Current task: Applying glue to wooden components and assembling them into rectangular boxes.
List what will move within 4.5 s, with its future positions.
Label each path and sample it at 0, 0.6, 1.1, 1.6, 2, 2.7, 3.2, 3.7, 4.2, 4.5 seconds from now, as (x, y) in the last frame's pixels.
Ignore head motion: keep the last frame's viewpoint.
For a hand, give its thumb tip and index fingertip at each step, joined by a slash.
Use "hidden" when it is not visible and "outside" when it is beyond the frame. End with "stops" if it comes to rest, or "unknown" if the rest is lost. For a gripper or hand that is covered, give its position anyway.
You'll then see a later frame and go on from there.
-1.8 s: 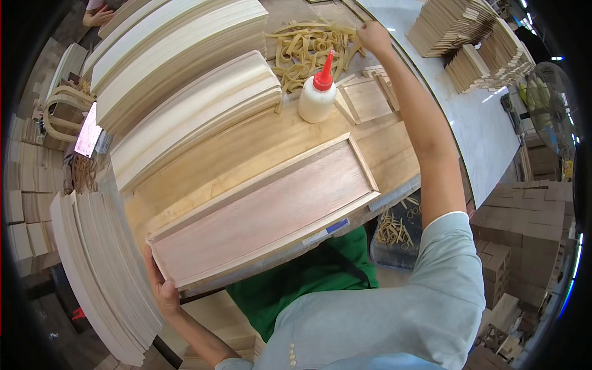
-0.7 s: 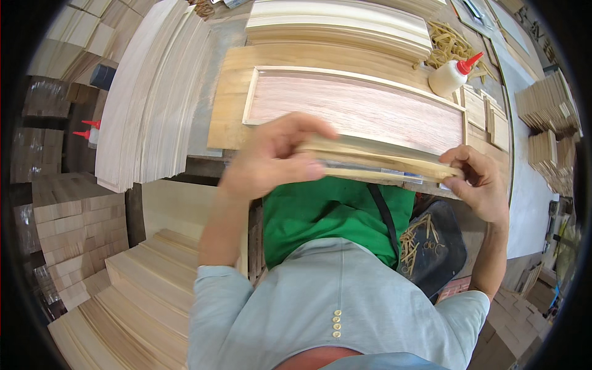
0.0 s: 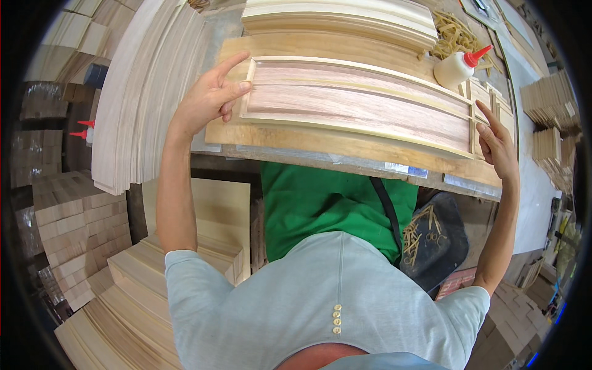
long rectangular wooden box: (363, 102) (367, 107) (360, 103) (360, 105) (361, 110) (363, 109) (375, 114) (372, 111) (374, 113) (381, 113)
tan rubber band: (361, 89) (377, 83) (367, 71) hidden hidden hidden hidden hidden hidden hidden
left hand: (250, 85)/(247, 58) (236, 78)/(240, 61) (243, 56)/(246, 62) (229, 73)/(238, 72) (219, 89)/(234, 84) (233, 98)/(238, 79) (302, 131)/(297, 48) (308, 143)/(333, 65) (319, 153)/(331, 68) (310, 143)/(291, 61)
right hand: (479, 123)/(477, 104) (473, 117)/(467, 103) (471, 102)/(467, 106) (468, 108)/(460, 103) (477, 116)/(456, 120) (468, 135)/(460, 123) (460, 113)/(463, 91) (463, 114)/(464, 95) (480, 80)/(478, 71) (463, 60)/(462, 59)

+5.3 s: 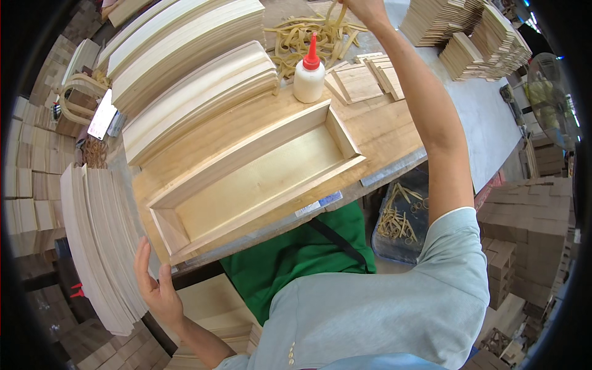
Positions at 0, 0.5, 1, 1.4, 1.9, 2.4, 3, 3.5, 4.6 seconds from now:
long rectangular wooden box: (257, 180) (257, 180) (257, 180) (243, 177) (248, 177) (245, 181) (245, 183) (249, 187) (261, 186)
tan rubber band: (337, 18) (299, 196) (239, 190) (233, 169) (225, 147) hidden hidden hidden hidden
left hand: (166, 265)/(147, 243) (301, 169)/(267, 113) (159, 244)/(147, 219) (162, 228)/(156, 203) (145, 198)/(152, 199) (165, 210)/(155, 193) (191, 250)/(149, 195) (182, 256)/(152, 198) (163, 230)/(146, 204)
right hand: outside (300, 167)/(311, 143) (364, 122)/(354, 91) (351, 108)/(341, 93) (339, 88)/(336, 95) (337, 112)/(327, 91) (353, 178)/(321, 97) (358, 164)/(318, 111) (352, 105)/(342, 100)

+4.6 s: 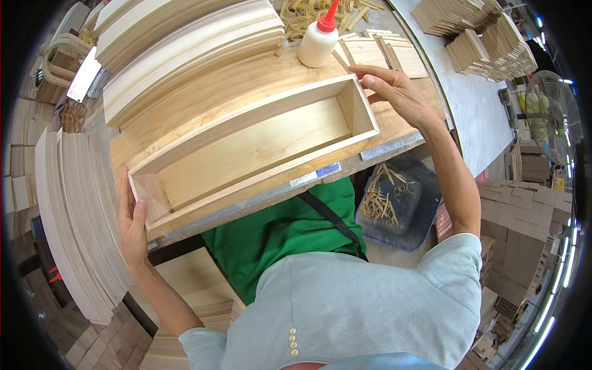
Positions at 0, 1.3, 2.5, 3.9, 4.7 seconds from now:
long rectangular wooden box: (256, 150) (245, 156) (230, 151) (242, 134) outside
left hand: (143, 199)/(125, 169) (142, 217)/(128, 196) (159, 188)/(149, 169) (171, 245)/(166, 231) (214, 273)/(202, 265)
right hand: (366, 75)/(352, 69) (361, 113)/(353, 102) (149, 164)/(162, 155) (298, 88)/(288, 83) outside

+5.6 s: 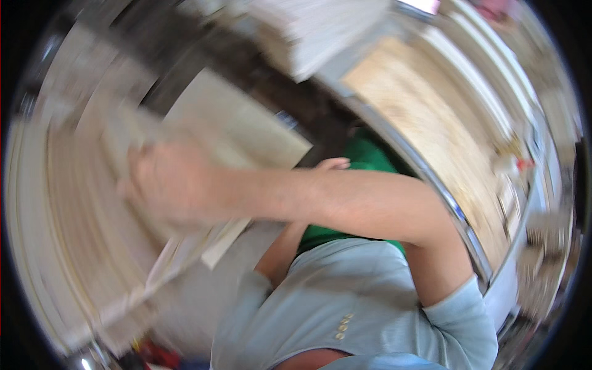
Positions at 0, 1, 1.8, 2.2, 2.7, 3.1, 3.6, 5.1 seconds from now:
white glue bottle with red nozzle: (509, 166) (509, 166) (509, 166) (509, 166) (509, 166) (504, 164) (489, 149) (462, 76)
pale grooved wooden board: hidden (477, 82) (467, 140) (466, 144) (481, 144) (454, 104) stops
pale grooved wooden board: hidden (456, 84) (415, 164) (415, 165) (418, 160) stops
left hand: (341, 172)/(344, 161) (426, 45)/(411, 28) (377, 131)/(372, 98) (370, 128)/(376, 101) unknown
right hand: (133, 191)/(149, 168) (497, 127)/(497, 134) (455, 223)/(474, 213) (453, 225)/(469, 214) (464, 216)/(478, 206) (491, 160)/(503, 164) (473, 164)/(492, 143) (463, 77)/(463, 72)

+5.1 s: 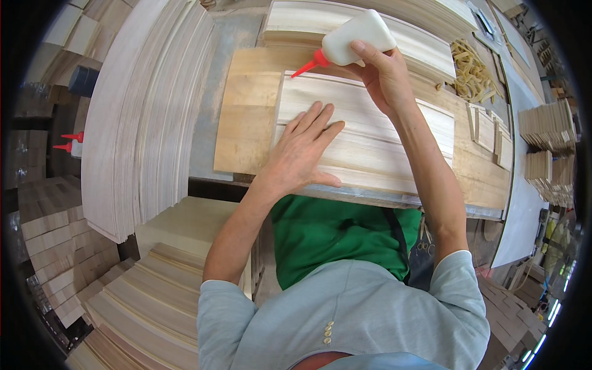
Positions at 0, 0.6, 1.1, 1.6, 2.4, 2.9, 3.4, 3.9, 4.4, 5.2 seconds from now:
white glue bottle with red nozzle: (354, 42) (344, 41) (340, 43) (390, 57) (497, 118) (480, 127) (345, 92) (342, 99) (449, 134) (513, 165)
left hand: (336, 185)/(342, 123) (337, 185)/(341, 123) (336, 185)/(342, 122) (334, 183)/(338, 122) (324, 182)/(335, 114) (287, 163)/(294, 95) (288, 161)/(285, 92) (289, 162)/(285, 93) (284, 160)/(287, 94) (325, 169)/(355, 108)
right hand: (356, 42)/(356, 27) (340, 42)/(349, 27) (329, 48)/(348, 28) (380, 60)/(397, 44) (490, 117)/(500, 104) (485, 130)/(481, 111) (334, 99)/(351, 69) (326, 110)/(351, 73) (436, 141)/(451, 110) (509, 165)/(510, 150)

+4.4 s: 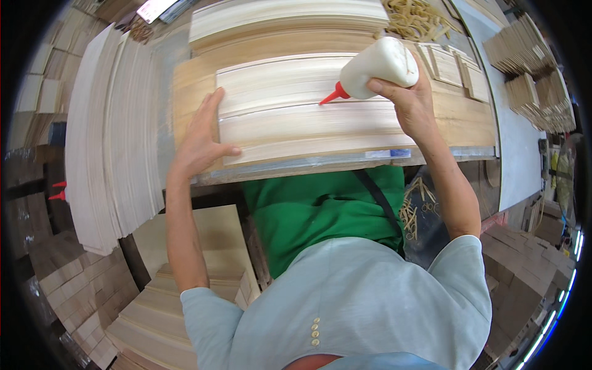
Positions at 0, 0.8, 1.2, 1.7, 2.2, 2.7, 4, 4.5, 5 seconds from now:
white glue bottle with red nozzle: (376, 69) (474, 86) (454, 73) (456, 84) (463, 110) (468, 145) (198, 100) (207, 57) (210, 32)
left hand: (236, 152)/(221, 91) (272, 149)/(280, 81) (314, 162)/(328, 95) (316, 158)/(327, 94) unknown
right hand: (369, 83)/(381, 48) (477, 89)/(474, 75) (459, 72)/(456, 67) (461, 83)/(460, 76) (468, 110)/(467, 101) (474, 147)/(475, 137) (196, 120)/(191, 82) (205, 68)/(203, 46) (189, 42)/(197, 19)

